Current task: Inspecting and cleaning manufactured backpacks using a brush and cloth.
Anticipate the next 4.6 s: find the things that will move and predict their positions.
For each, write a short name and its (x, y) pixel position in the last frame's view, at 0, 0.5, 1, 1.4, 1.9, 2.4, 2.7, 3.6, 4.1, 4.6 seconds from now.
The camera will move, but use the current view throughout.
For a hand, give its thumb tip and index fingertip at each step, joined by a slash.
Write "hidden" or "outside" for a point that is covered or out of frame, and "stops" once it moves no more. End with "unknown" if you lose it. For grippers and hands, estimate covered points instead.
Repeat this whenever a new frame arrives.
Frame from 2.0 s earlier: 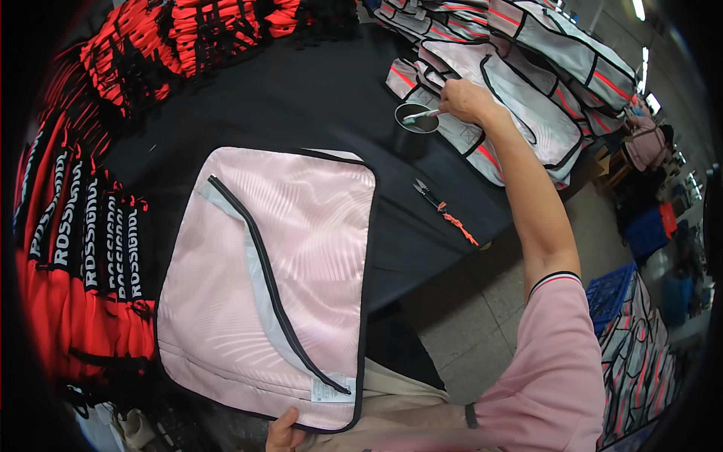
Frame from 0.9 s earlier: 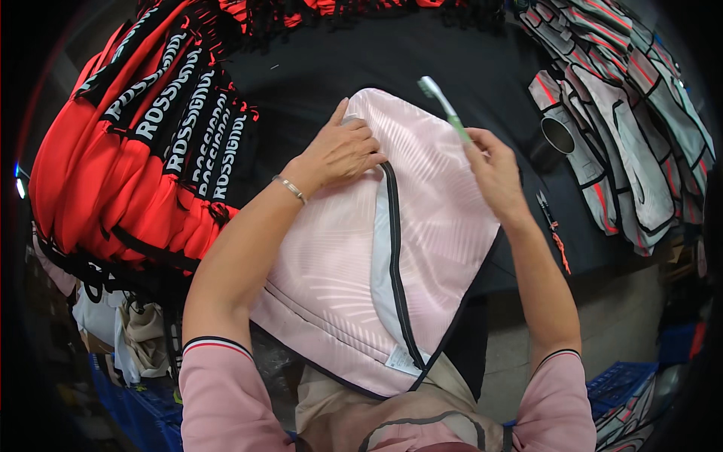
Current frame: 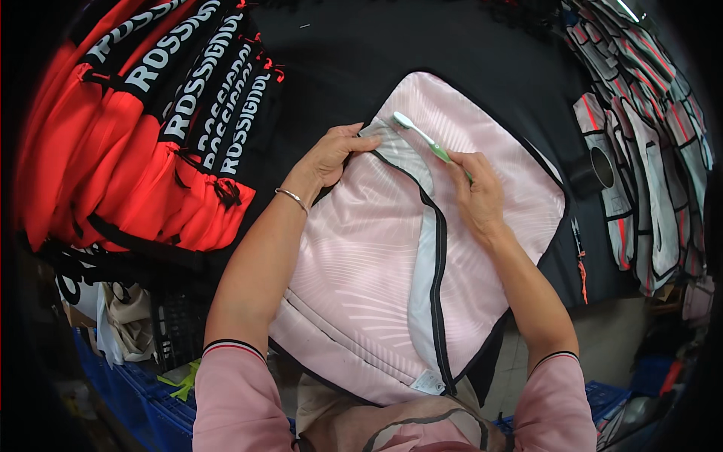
pink inside-out backpack with black trim: (412, 237) (414, 239) (423, 246) (423, 257) (419, 259) (416, 259) (409, 257) (393, 267) (382, 267) (387, 259)
green and white toothbrush: (435, 147) (416, 139) (451, 223) (458, 289) (455, 293) (456, 342) (448, 282) (453, 351) (490, 360) (460, 363)
left hand: (379, 138)/(381, 133) (382, 144)/(384, 138) (370, 154)/(361, 142) (356, 161)/(342, 143) (350, 162)/(324, 132) (415, 264)/(419, 275) (401, 265)/(405, 275) (397, 352)/(414, 355) (395, 345)/(406, 350) (391, 343)/(404, 346)
right hand: (452, 165)/(450, 156) (436, 157)/(437, 155) (470, 251)/(469, 247) (472, 316)/(472, 304) (465, 313)/(465, 309) (468, 372)/(469, 354) (458, 318)/(460, 308) (480, 375)/(475, 361) (515, 374)/(512, 364) (481, 380)/(477, 371)

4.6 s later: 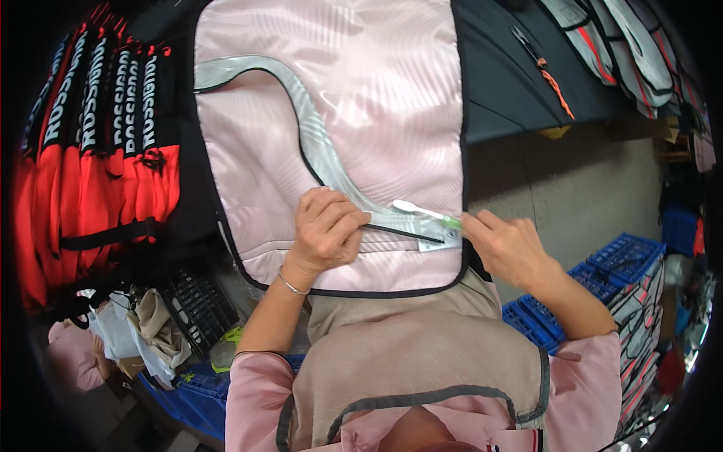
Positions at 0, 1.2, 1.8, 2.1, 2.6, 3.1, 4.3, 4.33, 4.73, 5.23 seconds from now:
pink inside-out backpack with black trim: (332, 141) (348, 133) (196, 73) (275, 44) (337, 71) (339, 80) (318, 171) (317, 171) (341, 167) (339, 176)
green and white toothbrush: (443, 218) (476, 164) (582, 86) (593, 28) outside outside (256, 80) (247, 94) (268, 141) (253, 136)
left hand: (352, 219)/(364, 217) (314, 278)/(324, 261) (147, 252)/(145, 227) (164, 220)/(167, 193) (245, 210)/(254, 186) (257, 222)/(274, 197) (179, 181)/(161, 163) (183, 153)/(168, 132) (222, 144)/(211, 127) (223, 145)/(208, 130)
right hand: (478, 234)/(466, 223) (486, 191)/(486, 189) (585, 118)/(575, 120) (598, 53)/(595, 52) outside outside (297, 84)/(280, 68) (280, 104)/(264, 88) (297, 159)/(279, 139) (277, 149)/(268, 135)

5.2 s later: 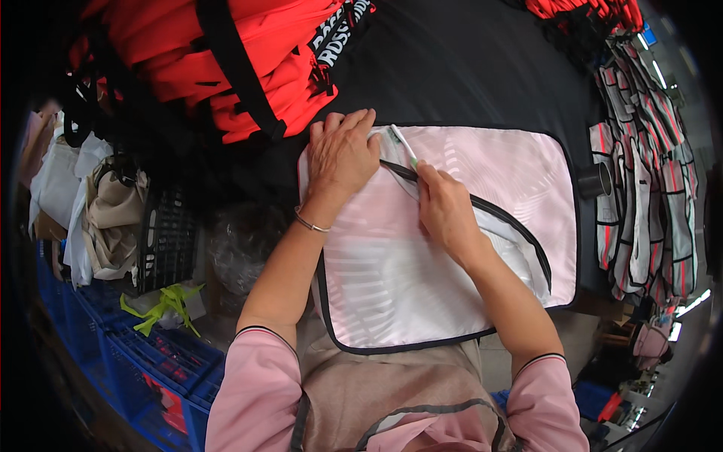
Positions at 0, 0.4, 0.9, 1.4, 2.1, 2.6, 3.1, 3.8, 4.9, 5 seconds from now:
pink inside-out backpack with black trim: (441, 235) (441, 238) (440, 231) (422, 235) (419, 237) (436, 244) (450, 240) (451, 238) (462, 248) (465, 251)
green and white toothbrush: (412, 158) (456, 222) (470, 219) (480, 234) (503, 245) (517, 253) (530, 251) (535, 265) (537, 320) (540, 320)
left hand: (376, 137)/(369, 111) (389, 162)/(390, 130) (378, 224)/(378, 211) (392, 218)/(387, 206) (381, 215)/(373, 206) (396, 218)/(374, 208) (451, 279)/(474, 248) (439, 270)/(454, 264) (473, 298)/(483, 297) (482, 313)/(497, 307)
right hand: (425, 185)/(423, 168) (478, 241)/(464, 223) (494, 239)/(472, 222) (506, 225)/(490, 219) (512, 232)/(501, 231) (528, 255)/(516, 244) (522, 264)/(513, 250) (528, 281)/(518, 264) (520, 347)/(518, 327) (521, 345)/(519, 328)

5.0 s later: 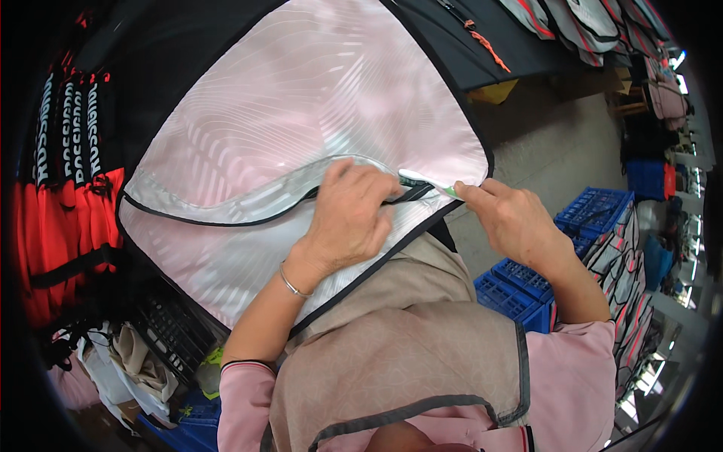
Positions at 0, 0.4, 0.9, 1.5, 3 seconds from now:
pink inside-out backpack with black trim: (307, 164) (309, 171) (310, 175) (309, 153) (224, 43)
green and white toothbrush: (444, 188) (441, 189) (453, 220) (505, 213) outside
left hand: (386, 210)/(398, 191) (410, 251)/(416, 221) (399, 239)/(409, 230) (389, 235)/(395, 226) (189, 7)/outside
right hand: (482, 208)/(464, 188) (468, 211)/(454, 189) (480, 249)/(465, 215) (507, 225)/(497, 206) (240, 128)/(236, 113)

